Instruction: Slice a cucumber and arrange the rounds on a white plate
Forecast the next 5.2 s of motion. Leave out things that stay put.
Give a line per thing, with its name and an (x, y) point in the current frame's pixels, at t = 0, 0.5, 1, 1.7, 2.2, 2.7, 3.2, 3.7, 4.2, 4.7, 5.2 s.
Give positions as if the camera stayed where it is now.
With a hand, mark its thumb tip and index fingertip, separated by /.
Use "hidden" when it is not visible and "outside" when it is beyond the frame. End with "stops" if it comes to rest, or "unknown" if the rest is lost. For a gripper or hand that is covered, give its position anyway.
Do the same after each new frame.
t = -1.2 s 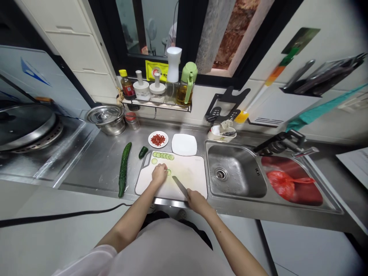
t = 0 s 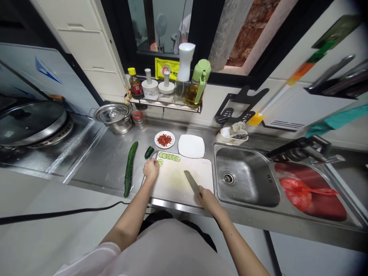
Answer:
kitchen knife: (194, 186) (197, 185) (198, 186) (189, 186) (185, 187) (185, 187) (182, 184) (181, 184) (183, 187) (188, 192) (194, 187)
cucumber slice: (178, 159) (178, 159) (178, 159) (173, 172) (173, 172) (173, 172) (172, 172) (173, 172) (173, 172) (174, 172) (166, 170)
left hand: (156, 163)/(156, 161) (176, 160)/(175, 155) (176, 160)/(178, 157) (169, 170)/(171, 168) (168, 169)/(169, 168) (168, 169)/(169, 168) (168, 169)/(169, 168) (169, 168)/(169, 168) (168, 168)/(170, 168) (171, 171)/(172, 170) (162, 169)/(164, 169)
right hand: (201, 194)/(197, 193) (203, 194)/(200, 192) (203, 194)/(201, 192) (196, 195)/(193, 194) (192, 195)/(189, 194) (192, 195)/(189, 193) (190, 192)/(186, 190) (190, 190)/(185, 187) (193, 194)/(188, 192) (197, 201)/(193, 199) (201, 196)/(199, 194)

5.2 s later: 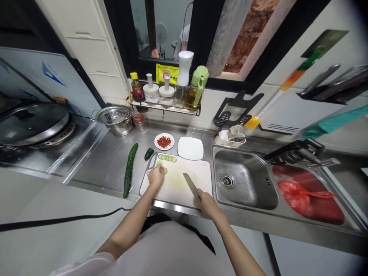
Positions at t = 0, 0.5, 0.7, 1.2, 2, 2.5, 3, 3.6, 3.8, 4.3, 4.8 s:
kitchen knife: (193, 188) (195, 187) (195, 187) (195, 187) (195, 188) (188, 187) (185, 187) (183, 184) stops
cucumber slice: (174, 159) (174, 159) (174, 159) (174, 159) (175, 166) (174, 171) stops
left hand: (161, 170)/(163, 170) (154, 168)/(156, 168) (154, 168)/(156, 168) (170, 161)/(171, 158) (172, 166)/(172, 165) (171, 169)/(171, 168) stops
right hand: (200, 197)/(197, 195) (200, 195)/(198, 194) (201, 195)/(198, 193) (201, 196)/(198, 194) (201, 196)/(199, 194) (195, 195)/(192, 194) (192, 195)/(189, 193) (191, 193)/(187, 190) (190, 192)/(186, 189) stops

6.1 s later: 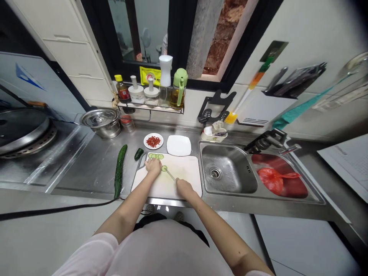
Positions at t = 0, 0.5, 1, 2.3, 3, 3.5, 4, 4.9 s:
kitchen knife: (174, 179) (184, 184) (183, 181) (184, 178) (186, 179) (184, 180) (179, 180) (177, 180)
cucumber slice: (164, 168) (165, 168) (150, 170) hidden hidden hidden hidden hidden
cucumber slice: (161, 156) (161, 156) (161, 156) (161, 156) (161, 156) (166, 164) (166, 168) (166, 168)
left hand: (160, 164)/(160, 166) (162, 167)/(163, 167) (149, 169)/(148, 170) (157, 158)/(157, 155) (160, 157)/(161, 155) (166, 166)/(164, 166) (164, 170)/(161, 170) (165, 169)/(164, 167)
right hand: (181, 187)/(177, 183) (190, 191)/(188, 190) (188, 187)/(186, 186) (189, 185)/(187, 184) (191, 186)/(188, 185) (189, 187)/(187, 186) (184, 187)/(182, 185) (184, 188)/(181, 186)

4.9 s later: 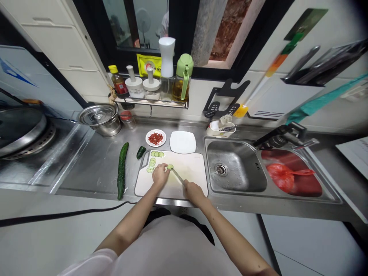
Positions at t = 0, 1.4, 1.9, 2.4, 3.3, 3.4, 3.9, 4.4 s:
kitchen knife: (181, 180) (179, 178) (179, 178) (182, 182) (193, 174) stops
cucumber slice: (170, 167) (171, 167) (171, 167) (170, 167) (170, 167) (167, 168) (150, 171) hidden
left hand: (169, 169)/(167, 166) (168, 169)/(167, 166) (168, 169)/(167, 166) (168, 169)/(167, 166) (168, 168)/(169, 165) (166, 169)/(167, 167) (147, 173)/(147, 170) (154, 166)/(154, 162)
right hand: (189, 188)/(185, 186) (185, 184)/(182, 182) (187, 185)/(182, 183) (191, 192)/(187, 189) (197, 183)/(196, 181) stops

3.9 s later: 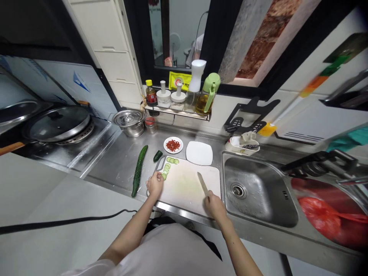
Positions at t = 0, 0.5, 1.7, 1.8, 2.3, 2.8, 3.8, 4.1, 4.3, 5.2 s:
kitchen knife: (205, 188) (204, 188) (203, 189) (201, 191) (193, 195) (193, 194) (191, 192) (191, 192) (191, 191) (198, 199)
cucumber slice: (177, 162) (177, 162) (184, 177) stops
left hand: (160, 177)/(161, 175) (169, 172)/(169, 168) (181, 175)/(181, 175) (180, 175)/(181, 176) (178, 173)/(178, 175) (179, 174)/(178, 174) (180, 174)/(178, 174) (180, 174)/(178, 174) (180, 174)/(178, 174) (176, 173)/(178, 173)
right hand: (209, 198)/(207, 196) (209, 199)/(207, 197) (209, 200)/(206, 197) (207, 201)/(204, 199) (200, 204)/(197, 202) (200, 203)/(196, 201) (198, 199)/(194, 196) (198, 200)/(193, 196) (197, 200)/(193, 196) (206, 210)/(202, 208)

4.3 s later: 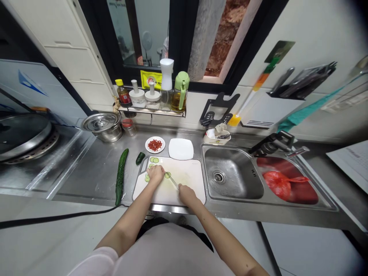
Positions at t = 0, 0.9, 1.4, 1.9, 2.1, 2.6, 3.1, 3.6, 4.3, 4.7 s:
kitchen knife: (177, 186) (184, 192) (192, 188) (191, 187) (189, 185) (188, 185) (188, 184) (189, 185) (189, 185) (183, 187)
cucumber slice: (167, 175) (168, 175) (169, 175) (169, 175) (163, 176) (147, 181) hidden hidden hidden hidden
cucumber slice: (156, 160) (156, 160) (156, 160) (156, 160) (156, 160) (156, 160) (156, 160) (156, 160) (166, 167) (170, 175)
left hand: (165, 171)/(163, 172) (161, 171)/(162, 171) (164, 173)/(166, 172) (167, 174)/(167, 173) (162, 175)/(160, 175) (145, 180)/(145, 179) (147, 175)/(145, 172) (155, 161)/(154, 157) (162, 166)/(164, 164) (166, 173)/(168, 172)
right hand: (183, 192)/(179, 190) (192, 200)/(188, 199) (197, 196)/(195, 194) (195, 193)/(193, 192) (195, 193)/(192, 191) (193, 191)/(190, 191) (193, 192)/(190, 190) (195, 192)/(192, 192) (194, 192)/(192, 191) (189, 196)/(187, 194)

